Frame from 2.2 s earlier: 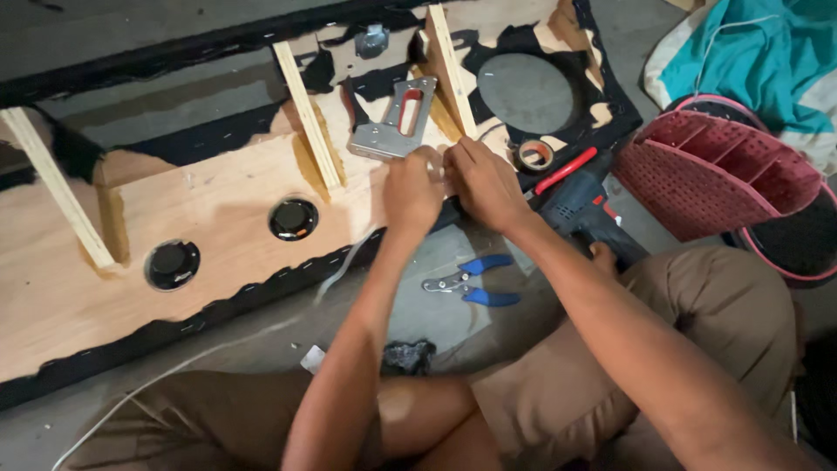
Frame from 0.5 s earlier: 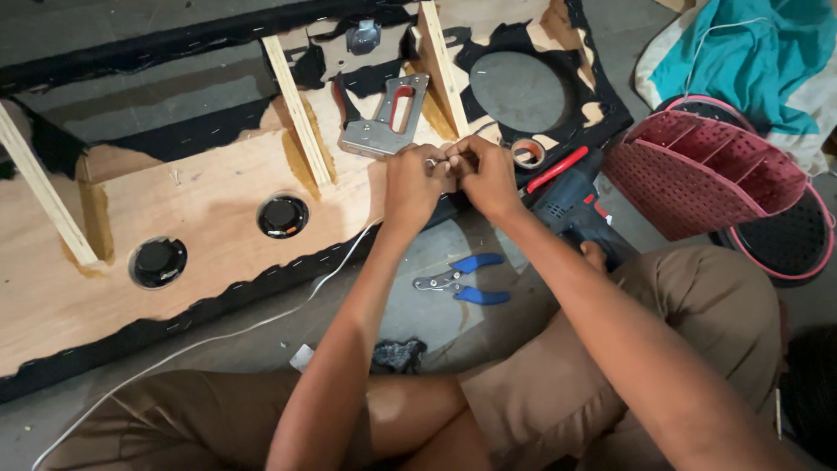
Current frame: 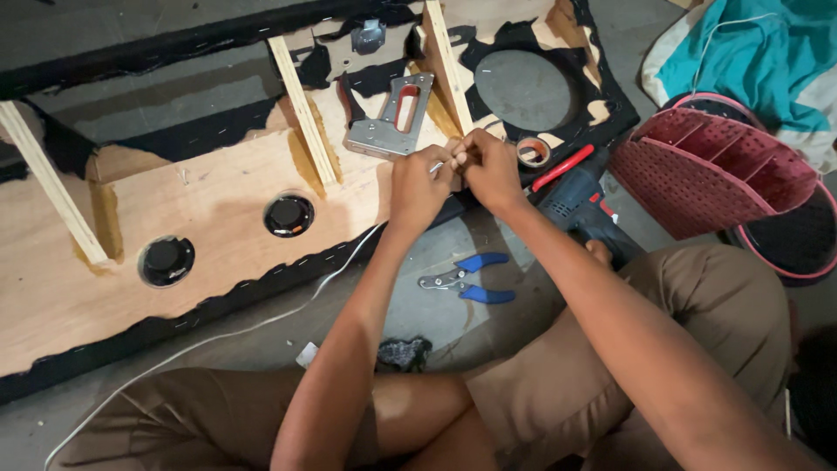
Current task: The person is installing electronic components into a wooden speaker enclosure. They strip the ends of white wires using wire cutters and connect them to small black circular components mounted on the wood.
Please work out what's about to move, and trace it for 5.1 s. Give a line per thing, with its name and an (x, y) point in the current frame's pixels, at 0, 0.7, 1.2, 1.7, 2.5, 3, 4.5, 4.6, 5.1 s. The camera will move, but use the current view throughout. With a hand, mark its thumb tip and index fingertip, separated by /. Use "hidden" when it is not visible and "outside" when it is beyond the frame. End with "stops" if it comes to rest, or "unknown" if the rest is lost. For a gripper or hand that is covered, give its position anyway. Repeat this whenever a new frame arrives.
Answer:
white wire: (314, 296) (311, 298) (308, 301) (305, 302) (315, 299) (317, 298) (303, 321) stops
left hand: (449, 162)/(448, 159) (433, 153)/(428, 165) (428, 158)/(428, 173) (424, 161)/(429, 177) (426, 171)/(429, 161) (432, 170)/(435, 161) (432, 165)/(437, 179) (438, 162)/(443, 172) (436, 168)/(440, 171)
right hand: (461, 155)/(460, 153) (457, 164)/(448, 139) (445, 168)/(439, 158) (438, 169)/(442, 159) (444, 167)/(446, 157) (451, 168)/(451, 160) (454, 167)/(449, 164) (452, 166)/(447, 160) (450, 159)/(451, 155)

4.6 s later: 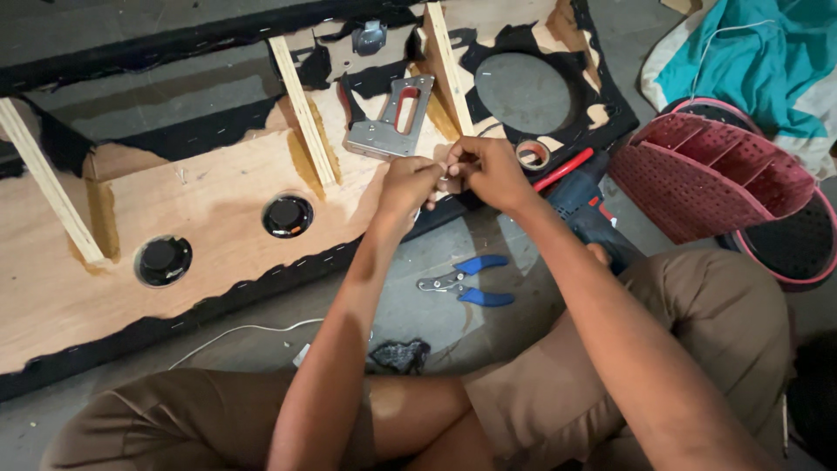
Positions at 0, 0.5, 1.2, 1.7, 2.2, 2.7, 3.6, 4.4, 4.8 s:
white wire: (307, 321) (307, 320) (314, 323) (309, 320) (310, 320) (305, 321) (305, 330) (382, 282) (383, 284)
left hand: (443, 165)/(448, 175) (441, 170)/(445, 174) (443, 157)/(428, 178) (434, 166)/(434, 181) (432, 173)/(439, 167) (431, 169)/(438, 178) (441, 181)/(442, 181) (443, 176)/(438, 181) (434, 175)/(435, 182)
right hand: (457, 168)/(452, 162) (455, 162)/(456, 157) (452, 171)/(447, 160) (453, 174)/(450, 168) (460, 171)/(455, 164) (456, 181)/(444, 166) (460, 184)/(457, 180) (455, 171)/(451, 168) (477, 162)/(469, 132)

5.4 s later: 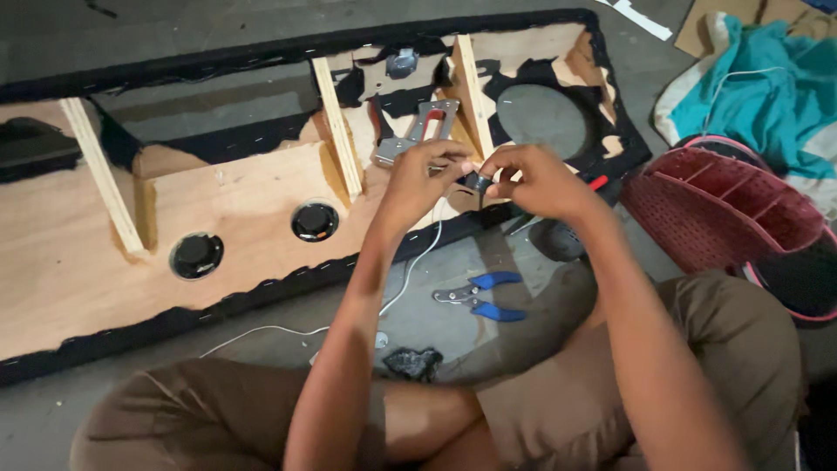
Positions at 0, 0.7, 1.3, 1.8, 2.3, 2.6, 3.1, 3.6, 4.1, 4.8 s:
white wire: (399, 293) (398, 284) (400, 290) (402, 291) (322, 327) (323, 328) (403, 282) (401, 291) stops
piece of black electrical tape: (475, 182) (468, 159) (456, 173) (473, 171) (466, 166) (462, 163) (455, 157) (452, 150) (449, 144) (470, 151)
left hand: (470, 165)/(466, 151) (449, 158)/(445, 158) (477, 188)/(467, 164) (458, 170)/(455, 164) (451, 177)/(456, 158) (459, 191)/(457, 170) (443, 150)/(450, 145) (404, 137)/(412, 129) (447, 152)/(449, 145) (465, 158)/(474, 140)
right hand: (494, 193)/(488, 177) (478, 169)/(483, 160) (471, 189)/(477, 175) (473, 183)/(475, 168) (480, 179)/(462, 152) (474, 179)/(466, 162) (467, 168)/(464, 168) (428, 173)/(424, 175) (519, 161)/(542, 140) (474, 149)/(478, 160)

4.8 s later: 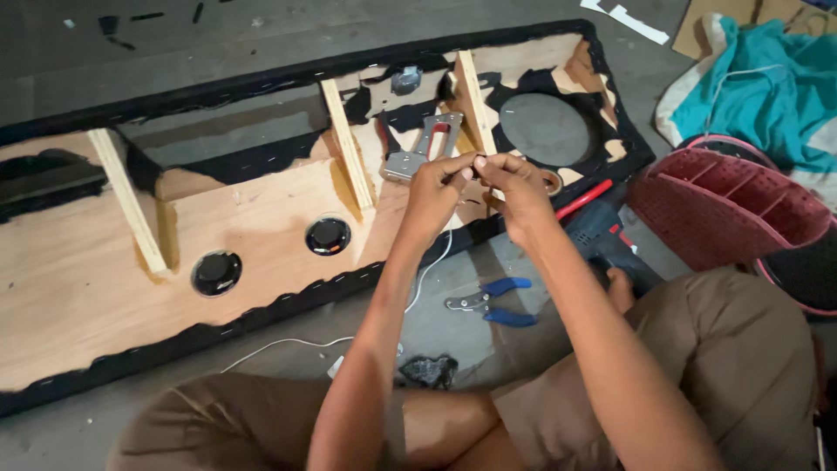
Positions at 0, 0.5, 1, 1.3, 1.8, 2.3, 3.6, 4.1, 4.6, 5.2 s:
white wire: (416, 296) (416, 296) (342, 332) (425, 288) (425, 281) (425, 286) (417, 293) stops
piece of black electrical tape: (476, 165) (481, 170) (470, 196) (473, 196) (469, 192) (470, 194) (466, 186) (465, 185) (471, 198) (470, 202)
left hand: (471, 171)/(480, 154) (473, 178)/(471, 147) (456, 201)/(463, 191) (457, 204)/(468, 196) (459, 194)/(462, 186) (460, 200)/(458, 191) (458, 197)/(460, 198) stops
right hand: (480, 162)/(484, 173) (487, 165)/(489, 171) (489, 205)/(473, 151) (485, 188)/(475, 149) (487, 207)/(474, 146) (480, 195)/(480, 145) (475, 196)/(470, 189) (475, 200)/(477, 174) (476, 200)/(476, 194) (480, 208)/(480, 200)

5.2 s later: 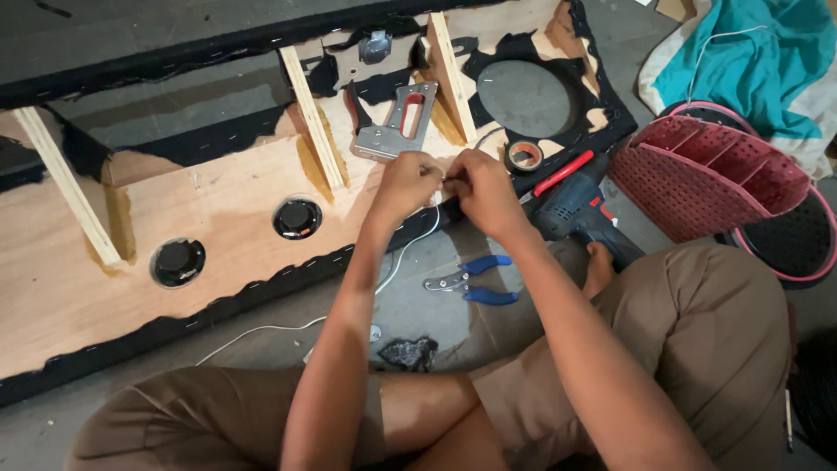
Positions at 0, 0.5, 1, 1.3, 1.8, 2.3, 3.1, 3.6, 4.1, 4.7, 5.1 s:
white wire: (390, 277) (321, 317) (323, 317) (318, 321) (322, 320) (390, 275) (391, 278) (320, 318) (317, 323) (390, 286) (390, 283)
left hand: (436, 172)/(439, 174) (449, 170)/(445, 170) (446, 161)/(438, 179) (439, 162)/(429, 172) (448, 175)/(443, 170) (448, 162)/(445, 179) (446, 177)/(448, 173) (444, 162)/(435, 178) (442, 167)/(436, 157) (446, 173)/(437, 174) (440, 168)/(436, 180)

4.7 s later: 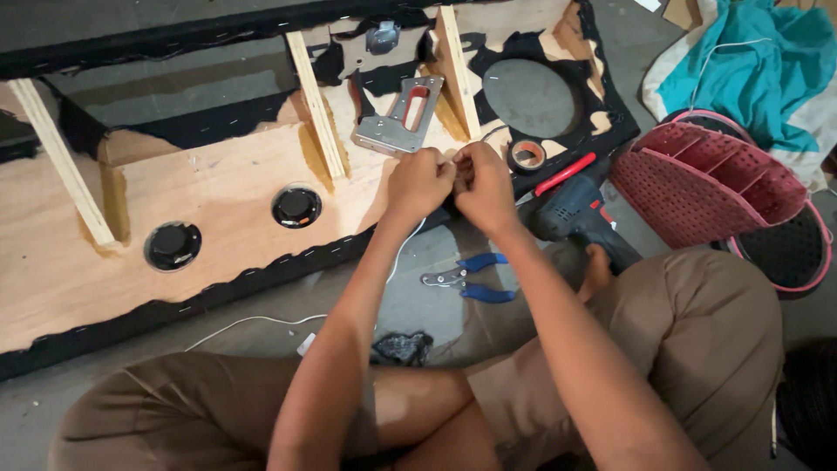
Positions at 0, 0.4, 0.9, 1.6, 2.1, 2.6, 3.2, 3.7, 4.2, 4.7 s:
white wire: (390, 276) (389, 274) (390, 266) (394, 269) (317, 312) (392, 271) (390, 268) (390, 264) (315, 303) (390, 268)
right hand: (461, 176)/(462, 160) (460, 171)/(464, 166) (472, 162)/(472, 158) (460, 172)/(459, 160) (464, 167)/(462, 160) (461, 175)/(463, 160) (465, 168)/(464, 161) stops

